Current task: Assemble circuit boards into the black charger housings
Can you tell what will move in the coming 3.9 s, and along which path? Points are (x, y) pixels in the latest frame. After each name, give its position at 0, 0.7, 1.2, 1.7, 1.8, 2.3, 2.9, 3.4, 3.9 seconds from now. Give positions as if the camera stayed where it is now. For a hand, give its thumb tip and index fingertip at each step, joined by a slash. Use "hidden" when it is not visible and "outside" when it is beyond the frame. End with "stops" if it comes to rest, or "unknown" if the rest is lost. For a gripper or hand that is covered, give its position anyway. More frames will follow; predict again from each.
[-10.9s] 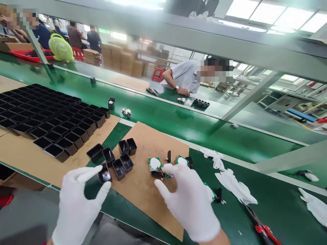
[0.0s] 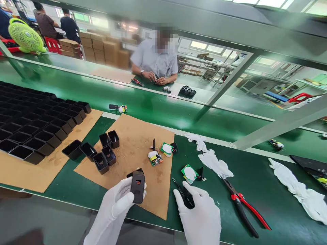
black charger housing: (137, 187) (134, 188) (133, 187) (132, 190) (132, 191) (132, 190) (132, 190) (128, 186) (131, 189)
black tweezers: (183, 193) (167, 208) (161, 201) (156, 202) (156, 201) (156, 201) (155, 200) (171, 186) (167, 185)
left hand: (133, 189)/(139, 181) (139, 193)/(134, 179) (136, 197)/(128, 176) (131, 198)/(123, 176) (129, 198)/(122, 175) (129, 196)/(124, 175) (129, 195)/(124, 175) (129, 187)/(128, 177) (131, 191)/(133, 180)
right hand: (179, 188)/(185, 183) (166, 211)/(158, 197) (159, 199)/(150, 193) (153, 195)/(147, 175) (149, 194)/(139, 182) (147, 193)/(136, 183) (146, 191)/(136, 186) (165, 182)/(161, 173) (161, 180)/(158, 172)

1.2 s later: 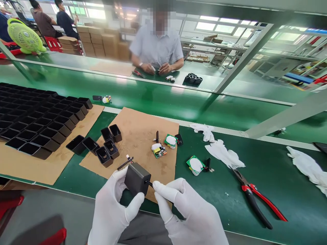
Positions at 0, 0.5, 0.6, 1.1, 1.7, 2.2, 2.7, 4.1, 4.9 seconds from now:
black tweezers: (165, 193) (161, 194) (160, 194) (160, 193) (160, 192) (176, 178) (172, 177) (162, 195) (164, 196)
left hand: (140, 189)/(132, 169) (135, 190)/(126, 169) (133, 190)/(125, 168) (133, 188)/(127, 168) (133, 187)/(126, 168) (131, 179)/(132, 169) (133, 183)/(136, 173) (135, 188)/(129, 171) (139, 190)/(133, 173)
right hand: (162, 191)/(152, 186) (157, 187)/(150, 167) (153, 187)/(143, 175) (151, 185)/(140, 176) (150, 184)/(140, 178) (169, 174)/(166, 165) (166, 172)/(162, 164) (157, 188)/(150, 184) (158, 187)/(150, 188)

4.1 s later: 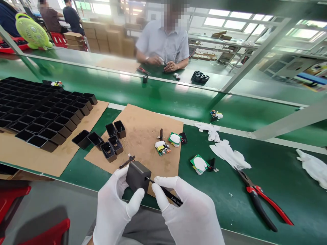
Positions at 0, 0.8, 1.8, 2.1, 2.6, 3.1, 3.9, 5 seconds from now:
black tweezers: (167, 193) (169, 193) (160, 191) (159, 191) (176, 196) (178, 176) (171, 201) (162, 190)
left hand: (139, 184)/(133, 167) (143, 186)/(137, 169) (138, 181)/(129, 164) (137, 182)/(128, 164) (139, 176)/(137, 167) (142, 174)/(141, 169) (142, 180)/(137, 171) (140, 183)/(129, 168)
right hand: (161, 185)/(155, 181) (162, 184)/(155, 185) (152, 182)/(141, 173) (152, 182)/(140, 174) (166, 186)/(159, 177) (175, 168)/(172, 163) (162, 193)/(158, 192) (157, 184)/(146, 175)

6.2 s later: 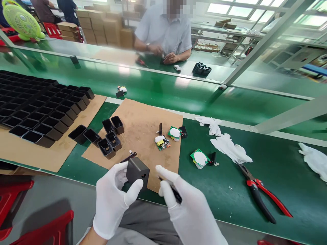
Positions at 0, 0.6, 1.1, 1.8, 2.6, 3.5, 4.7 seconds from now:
black charger housing: (137, 174) (141, 180) (142, 179) (140, 176) stops
black tweezers: (173, 191) (177, 170) (180, 180) (168, 198) (169, 195) (164, 187) (165, 186)
left hand: (140, 176)/(133, 165) (142, 174)/(143, 170) (144, 175)/(142, 170) (144, 181)/(137, 168) (143, 179)/(137, 168) (138, 176)/(129, 161) (141, 179)/(131, 163)
right hand: (164, 180)/(155, 166) (172, 163)/(167, 156) (174, 169)/(166, 161) (165, 188)/(152, 183) (164, 186)/(153, 182) (153, 181)/(145, 171) (154, 181)/(145, 175)

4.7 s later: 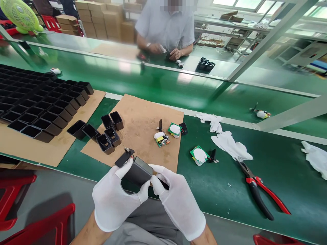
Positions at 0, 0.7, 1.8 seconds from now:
black charger housing: (138, 172) (141, 177) (137, 159)
black tweezers: (163, 182) (180, 163) (179, 167)
left hand: (139, 174)/(130, 159) (142, 172)/(142, 169) (121, 165)/(125, 161)
right hand: (152, 177)/(144, 170) (176, 158)/(173, 151) (140, 167)/(146, 161)

